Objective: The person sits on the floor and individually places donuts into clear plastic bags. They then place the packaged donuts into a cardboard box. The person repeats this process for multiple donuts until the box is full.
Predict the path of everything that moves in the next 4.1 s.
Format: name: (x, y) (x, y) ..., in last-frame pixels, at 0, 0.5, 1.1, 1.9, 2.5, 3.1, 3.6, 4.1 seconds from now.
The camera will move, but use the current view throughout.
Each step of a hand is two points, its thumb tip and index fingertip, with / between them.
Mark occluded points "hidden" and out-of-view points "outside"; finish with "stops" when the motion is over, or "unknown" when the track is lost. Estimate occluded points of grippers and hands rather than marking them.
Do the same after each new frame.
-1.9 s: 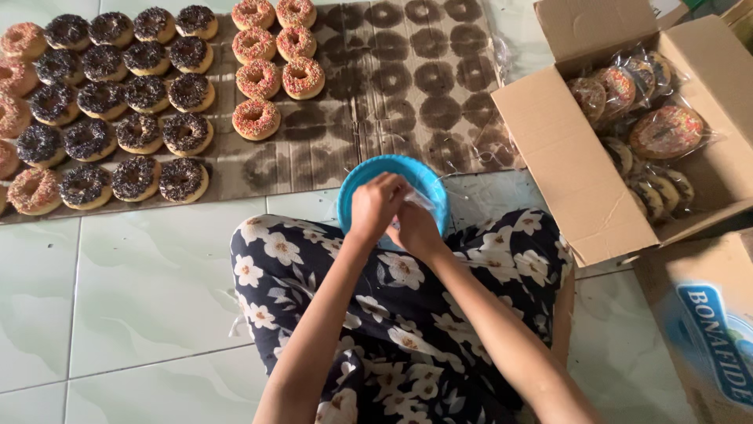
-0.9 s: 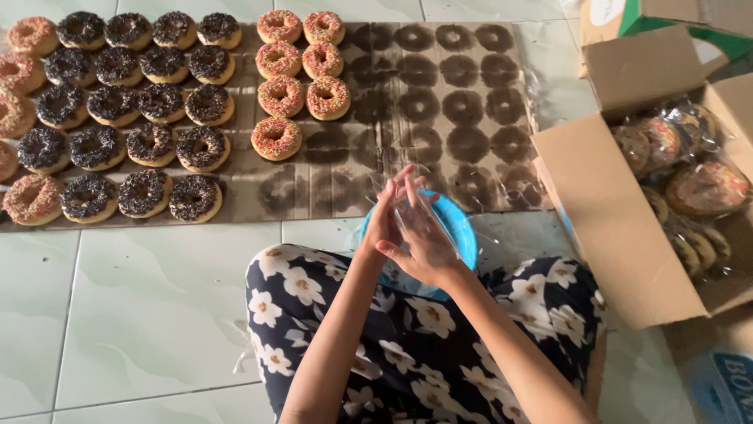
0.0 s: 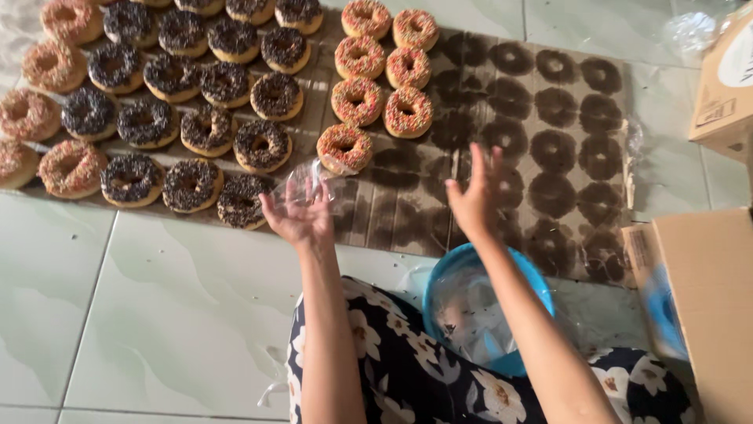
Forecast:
pink sprinkled donut: (345, 150) (346, 146) (419, 190) (558, 330) (528, 320) (507, 317) (491, 283) (501, 287)
clear plastic bag: (308, 191) (308, 190) (324, 178) (473, 277) (521, 322) (511, 330) (500, 300) (511, 306)
left hand: (261, 199)/(280, 187) (267, 195)/(294, 179) (275, 194)/(301, 184) (462, 284)/(435, 249) (502, 307)/(480, 271) (500, 313)/(499, 289) (502, 305)/(499, 282) (516, 320)/(508, 295)
right hand: (450, 182)/(476, 146) (332, 175)/(379, 131) (430, 198)/(470, 168) (550, 356)/(663, 339) (532, 360)/(631, 341) (511, 362)/(602, 328) (534, 348)/(597, 326) (553, 330)/(545, 327)

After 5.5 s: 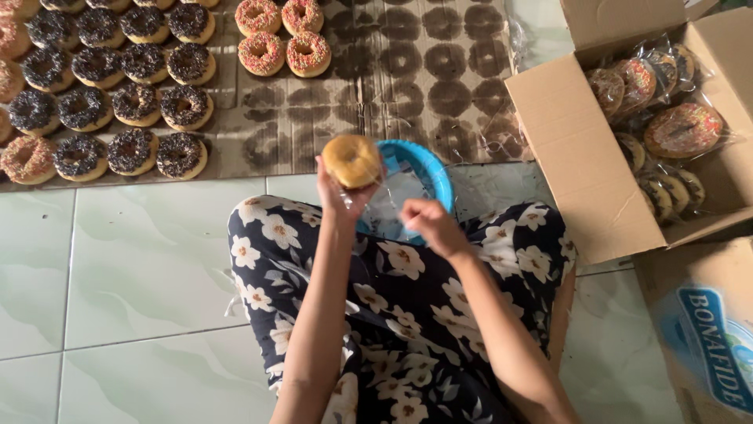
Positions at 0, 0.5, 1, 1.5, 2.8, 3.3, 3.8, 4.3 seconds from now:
pink sprinkled donut: (352, 161) (377, 168) (419, 204) (418, 205) (424, 202) (394, 183) (459, 160) (692, 112)
clear plastic bag: (355, 172) (381, 173) (414, 197) (417, 197) (424, 199) (394, 183) (462, 156) (694, 109)
left hand: (317, 158)/(355, 146) (343, 160)/(383, 152) (388, 174)/(387, 174) (392, 167)/(394, 171) (388, 170)/(403, 167) (349, 158)/(373, 153) (397, 156)/(413, 148) (404, 180)/(404, 171)
right hand: (407, 220)/(411, 227) (413, 192)/(414, 178) (440, 177)/(443, 178) (451, 181)/(442, 178) (454, 171)/(445, 177) (470, 163)/(475, 151) (455, 174)/(452, 173) (675, 131)/(697, 133)

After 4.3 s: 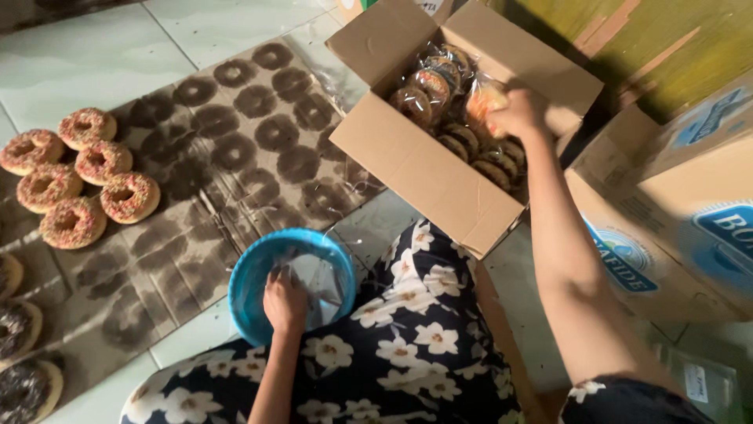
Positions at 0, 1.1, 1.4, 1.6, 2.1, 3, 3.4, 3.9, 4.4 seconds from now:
pink sprinkled donut: (486, 108) (496, 84) (501, 95) stops
clear plastic bag: (486, 106) (498, 83) (503, 95) stops
bagged sprinkled donut: (488, 116) (488, 116) (488, 116) (473, 111) (481, 99) (480, 118) stops
left hand: (294, 273)/(289, 264) (305, 285)/(288, 273) (301, 281)/(290, 273) (302, 281)/(287, 270) (307, 288)/(287, 271) (294, 274)/(284, 270) (299, 281)/(283, 278) (238, 268)/(242, 263) (283, 277)/(281, 274)
right hand: (488, 117)/(504, 111) (506, 85)/(512, 84) (518, 82)/(515, 111) (477, 110)/(490, 116) (481, 106)/(491, 99) (487, 101)/(494, 111) (303, 270)/(305, 257) (314, 249)/(316, 237) (272, 332)/(278, 315)

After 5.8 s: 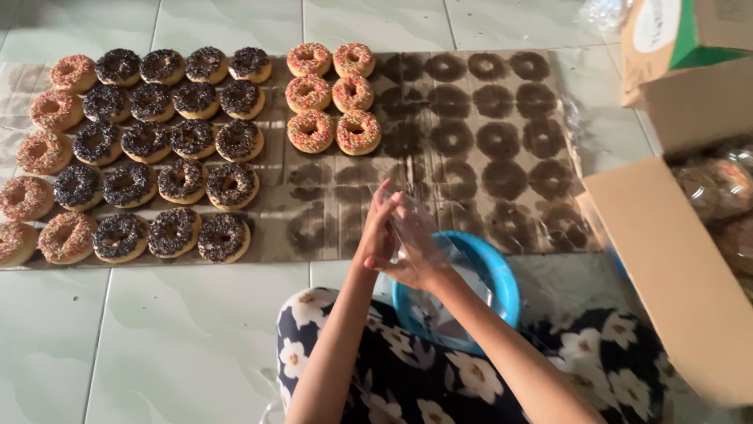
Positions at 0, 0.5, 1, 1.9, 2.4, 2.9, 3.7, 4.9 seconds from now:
pink sprinkled donut: (358, 132) (358, 132) (362, 124) (470, 270) (489, 281) (439, 259) (444, 264) (445, 269)
clear plastic bag: (407, 230) (316, 196) (325, 198) (412, 230) (474, 278) (440, 262) (449, 277) (449, 280)
left hand: (393, 198)/(394, 182) (285, 194)/(299, 189) (291, 200)/(310, 195) (395, 237)/(395, 201) (470, 271)/(475, 255) (439, 260)/(439, 243) (400, 249)/(443, 237) (402, 252)/(445, 241)
right hand: (368, 266)/(388, 199) (369, 167)/(404, 138) (358, 139)/(396, 114) (473, 291)/(524, 237) (493, 310)/(550, 272) (505, 290)/(514, 262) (469, 326)/(468, 313) (481, 316)/(488, 303)

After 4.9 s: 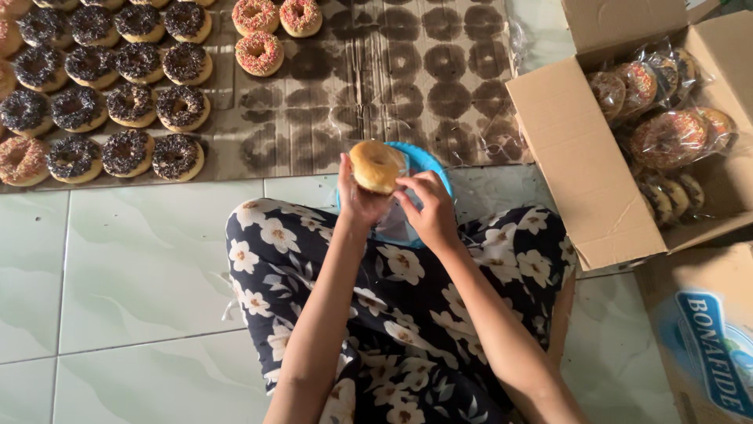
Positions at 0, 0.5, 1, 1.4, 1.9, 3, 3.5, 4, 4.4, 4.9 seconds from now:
pink sprinkled donut: (376, 166) (415, 200) (415, 199) (408, 199) (407, 202) (401, 192) (420, 200) (392, 170) (497, 135) (634, 136)
clear plastic bag: (378, 172) (414, 194) (414, 193) (407, 189) (406, 193) (401, 191) (420, 201) (392, 168) (498, 126) (636, 134)
left hand: (340, 154)/(380, 145) (382, 175)/(392, 179) (395, 169)/(398, 169) (378, 161)/(381, 164) (378, 161)/(380, 167) (368, 159)/(366, 165) (385, 171)/(396, 165) (363, 153)/(375, 146) (366, 158)/(383, 153) (386, 198)/(378, 174)
right hand: (399, 193)/(402, 180) (443, 170)/(451, 169) (445, 172)/(440, 170) (447, 168)/(445, 166) (437, 179)/(433, 176) (437, 176)/(431, 171) (452, 160)/(447, 167) (481, 161)/(445, 178) (502, 144)/(509, 132) (633, 142)/(650, 128)

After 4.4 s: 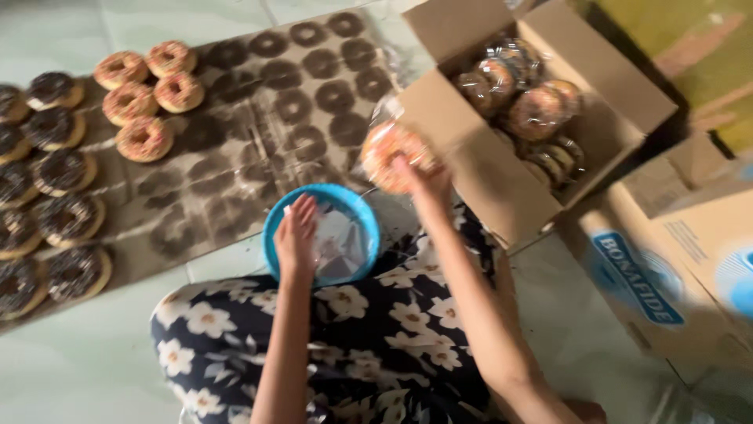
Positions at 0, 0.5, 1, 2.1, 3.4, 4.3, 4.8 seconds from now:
pink sprinkled donut: (395, 157) (521, 119) stops
clear plastic bag: (393, 148) (521, 116) stops
clear plastic bag: hidden hidden (330, 235) (328, 240) (355, 203) (299, 204) (250, 173)
left hand: (285, 210)/(303, 199) (322, 238)/(307, 218) (328, 235)/(314, 226) (302, 235)/(303, 229) (295, 225)/(293, 225) (270, 189)/(278, 174) (235, 187)/(227, 190)
right hand: (401, 164)/(406, 150) (522, 123)/(531, 107) (539, 69)/(540, 80) (347, 219)/(347, 216) (341, 220)/(336, 196) (263, 253)/(266, 182) (225, 214)/(227, 154)

